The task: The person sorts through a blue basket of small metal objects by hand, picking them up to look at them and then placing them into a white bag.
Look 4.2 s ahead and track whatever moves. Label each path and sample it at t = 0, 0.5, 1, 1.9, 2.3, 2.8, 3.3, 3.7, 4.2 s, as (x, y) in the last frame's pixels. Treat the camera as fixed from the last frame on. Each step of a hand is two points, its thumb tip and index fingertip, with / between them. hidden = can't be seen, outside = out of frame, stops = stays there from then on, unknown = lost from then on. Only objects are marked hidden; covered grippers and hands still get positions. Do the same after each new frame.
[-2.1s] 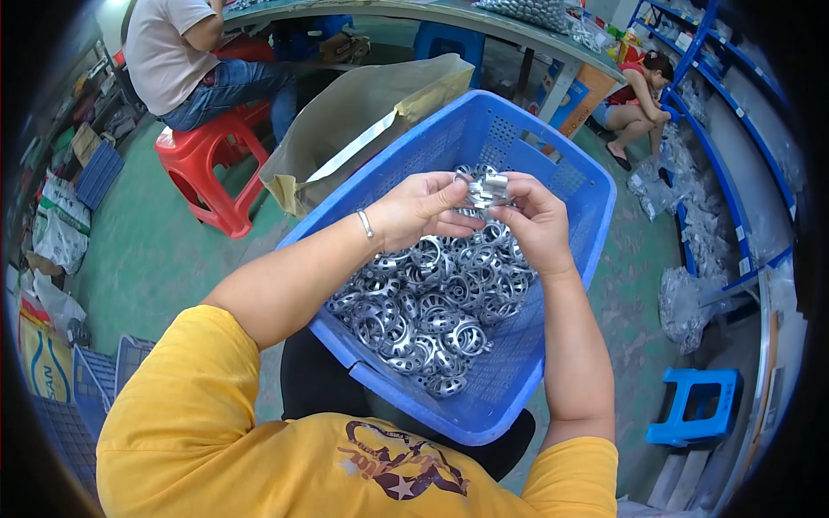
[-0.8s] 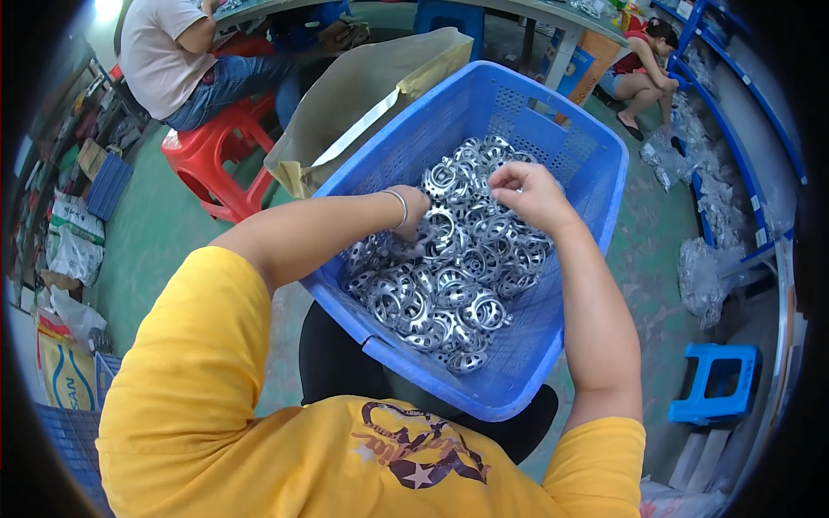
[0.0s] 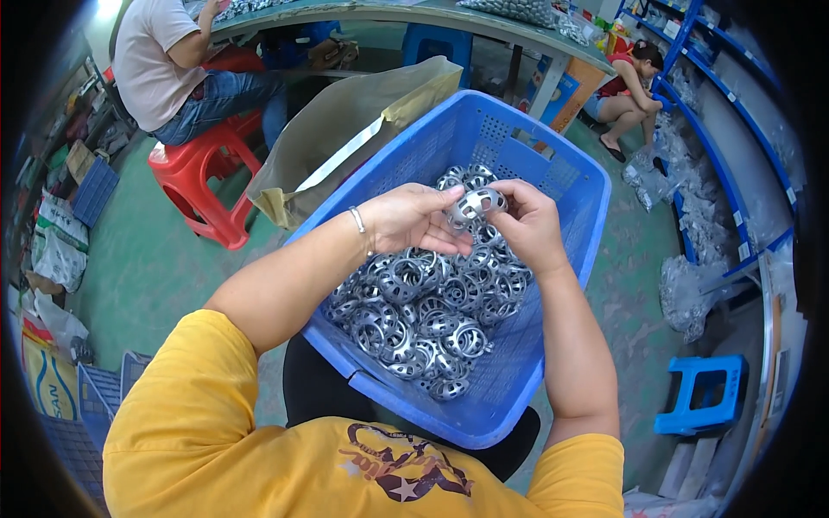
slotted silver metal ring cage: (477, 206) (482, 177) (471, 198) hidden hidden hidden hidden hidden hidden
slotted silver metal ring cage: hidden hidden hidden hidden hidden (470, 198) (474, 209) (480, 195) (382, 90)
left hand: (460, 179)/(471, 214) (457, 191)/(454, 136) (452, 183)/(469, 180) (360, 141)/(358, 132) (381, 293)/(394, 275) (441, 174)/(439, 181) (450, 186)/(463, 179) (456, 210)/(475, 165) (370, 109)/(370, 81)
right hand: (488, 206)/(487, 192) (521, 175)/(491, 183) (505, 196)/(517, 181) (499, 184)/(500, 185) (476, 213)/(478, 211) (496, 188)/(480, 197) (494, 195)/(500, 158) (516, 174)/(493, 187) (505, 196)/(502, 178)

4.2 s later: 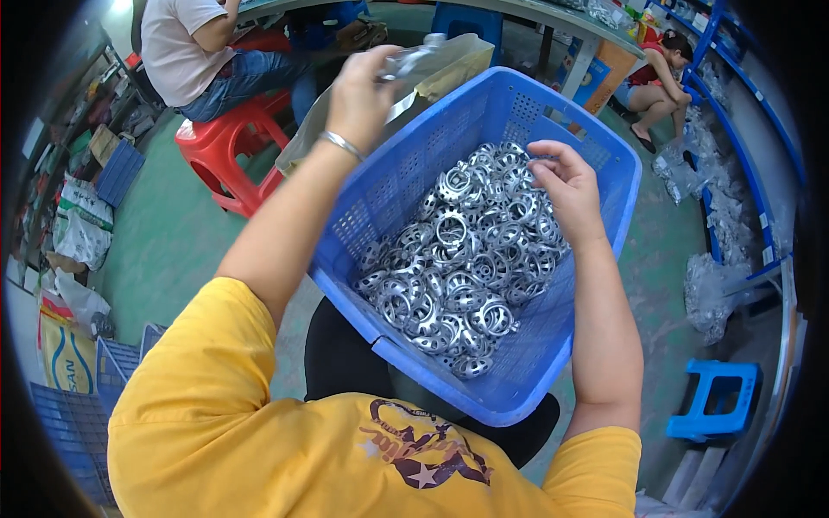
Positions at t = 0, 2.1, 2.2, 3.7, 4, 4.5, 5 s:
left hand: (398, 80)/(398, 52) (483, 146)/(482, 127) (482, 151)/(481, 121) (481, 166)/(481, 142) (482, 171)/(475, 141) (488, 177)/(478, 149) (478, 144)/(472, 124)
right hand: (535, 169)/(531, 150) (519, 174)/(518, 147) (520, 172)/(521, 143) (523, 178)/(526, 152) (523, 178)/(525, 147) (528, 171)/(529, 142) (539, 157)/(528, 144)

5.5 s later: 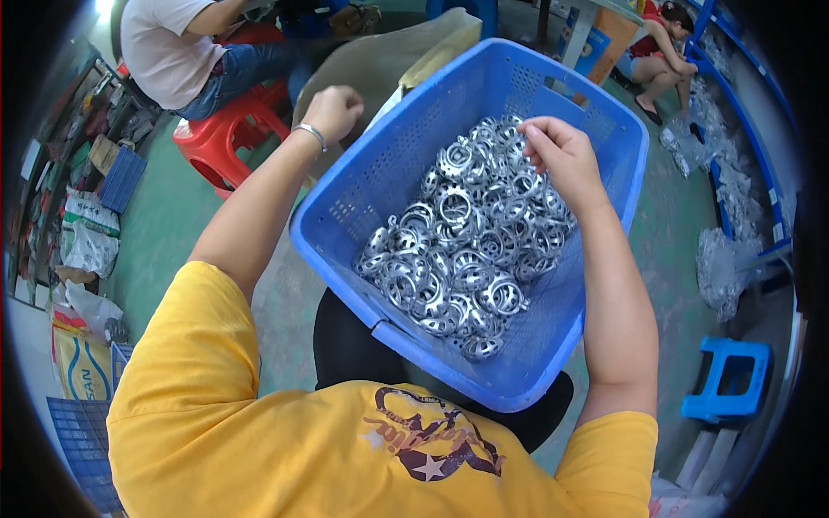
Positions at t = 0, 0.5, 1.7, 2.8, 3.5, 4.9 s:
left hand: (362, 109)/(361, 105) (450, 234)/(448, 221) (469, 104)/(489, 131) (485, 149)/(486, 105) (345, 125)/(348, 118) (483, 113)/(501, 161)
right hand: (529, 129)/(518, 132) (530, 141)/(523, 146) (536, 144)/(532, 112) (532, 143)/(529, 112) (523, 135)/(513, 137) (546, 125)/(525, 134)

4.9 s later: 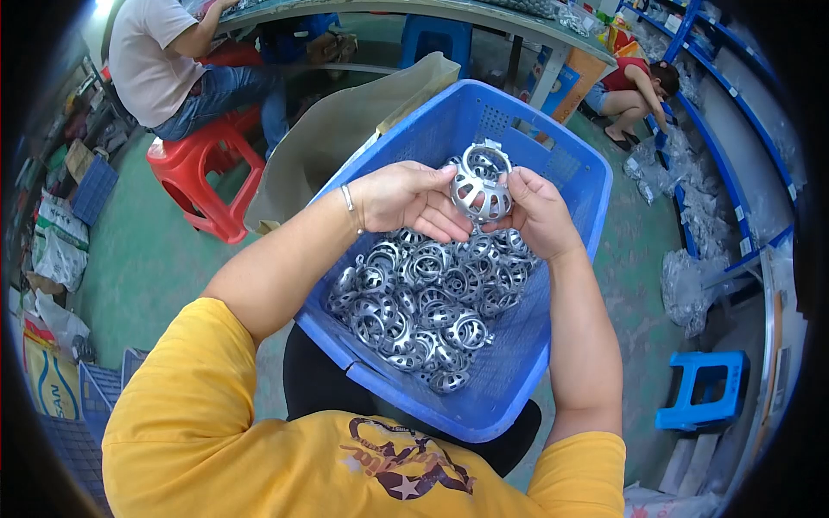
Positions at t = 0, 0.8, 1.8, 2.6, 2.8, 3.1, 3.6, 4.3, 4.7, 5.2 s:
slotted silver metal ring cage: (482, 186) (482, 196) (515, 185) (597, 43) (582, 46) (582, 32) stops
slotted silver metal ring cage: hidden hidden hidden hidden hidden hidden hidden (511, 161) (543, 151) (538, 154)
left hand: (451, 159)/(467, 204) (451, 174)/(461, 223) (410, 187)/(410, 172) (344, 346)/(347, 333) (410, 362)/(407, 351) (462, 341)/(459, 336) (429, 332)/(430, 327) (523, 180)/(501, 159) (509, 125)/(511, 149) (524, 142)/(492, 142)
right hand: (513, 171)/(491, 179) (510, 171)/(490, 202) (532, 200)/(521, 203) (602, 60)/(591, 65) (589, 55)/(581, 64) (586, 47)/(593, 63) (500, 234)/(512, 225) (530, 169)/(521, 127) (577, 171)/(568, 168) (571, 179)/(550, 139)

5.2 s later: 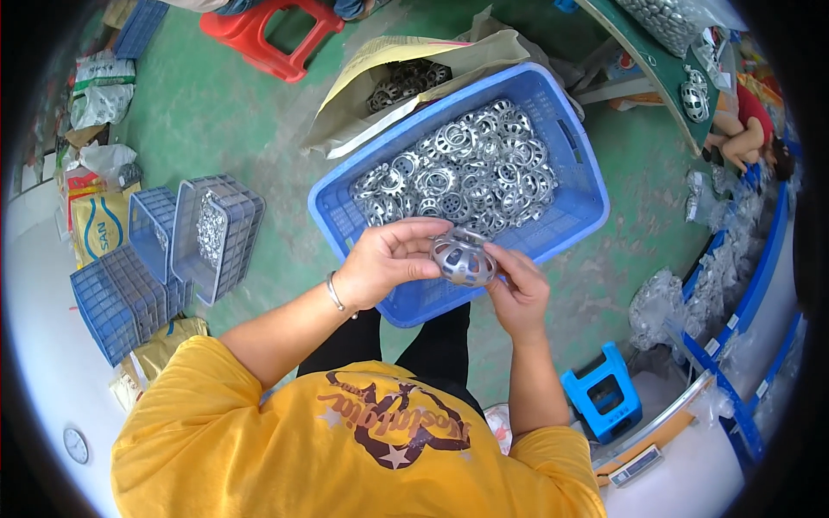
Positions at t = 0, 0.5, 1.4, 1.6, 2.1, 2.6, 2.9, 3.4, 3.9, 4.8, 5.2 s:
slotted silver metal ring cage: (464, 258) (467, 245) (431, 239) (377, 136) hidden hidden hidden hidden hidden hidden hidden
slotted silver metal ring cage: hidden hidden hidden hidden hidden (471, 218) (481, 229) (486, 233) (485, 230) (358, 108) hidden
slotted silver metal ring cage: hidden hidden hidden hidden hidden hidden hidden hidden hidden (469, 203) (451, 220)
left hand: (435, 272)/(447, 229) (438, 280)/(444, 218) (419, 224)/(430, 209) (368, 138)/(374, 128) (377, 120)/(376, 107) (463, 223)/(470, 210) (463, 229)/(480, 213) (460, 213)/(474, 213) (468, 213)/(478, 180) (341, 108)/(344, 108) (412, 174)/(416, 170)
right hand: (484, 271)/(490, 245) (478, 276)/(482, 237) (459, 278)/(438, 267) (481, 245)/(482, 228) (503, 209)/(525, 206) (479, 240)/(496, 214) (514, 239)/(496, 231) (501, 257)/(503, 235) (516, 254)/(520, 223) (460, 219)/(470, 208) (465, 220)/(461, 219)

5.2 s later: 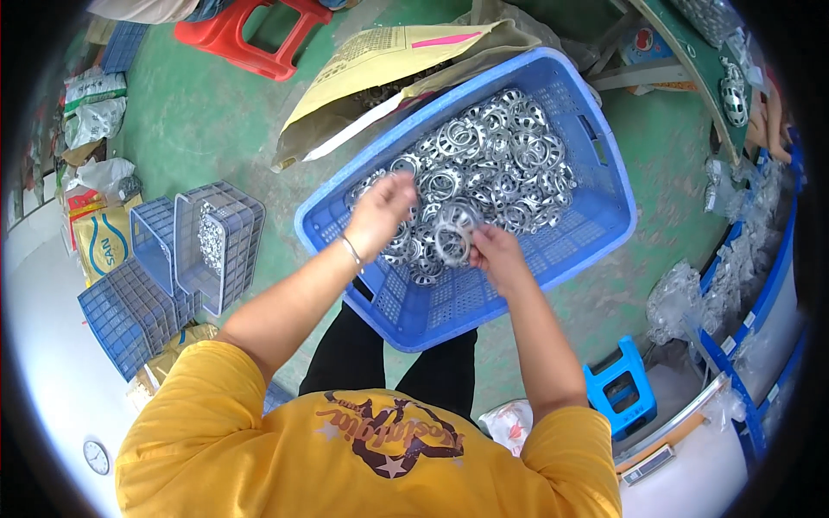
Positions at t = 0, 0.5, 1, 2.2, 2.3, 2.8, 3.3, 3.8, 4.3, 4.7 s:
slotted silver metal ring cage: (457, 233) (464, 281) (475, 262) (350, 111) (352, 122) (360, 63) hidden hidden hidden hidden
slotted silver metal ring cage: hidden hidden hidden hidden (504, 194) (476, 249) (493, 268) (482, 293) (468, 270) (480, 294)
white and yellow woven sack: (378, 83) (378, 83) (378, 83) (378, 83) (378, 83) (378, 83) (399, 77) (339, 44) (323, 75) (323, 75)
left hand: (409, 188)/(413, 181) (448, 248)/(454, 264) (447, 286)/(457, 233) (343, 115)/(355, 122) (341, 121)/(354, 130) (341, 58)/(362, 64) (331, 135)/(328, 134) (342, 187)/(339, 181) (419, 206)/(421, 201) (446, 283)/(461, 297)
right hand: (473, 234)/(468, 232) (501, 281)/(483, 265) (492, 304)/(515, 257) (506, 207)/(512, 197) (499, 206)/(508, 204) (480, 261)/(481, 253) (497, 281)/(500, 271) (492, 305)/(493, 295) (498, 290)/(483, 270) (530, 294)/(497, 270)

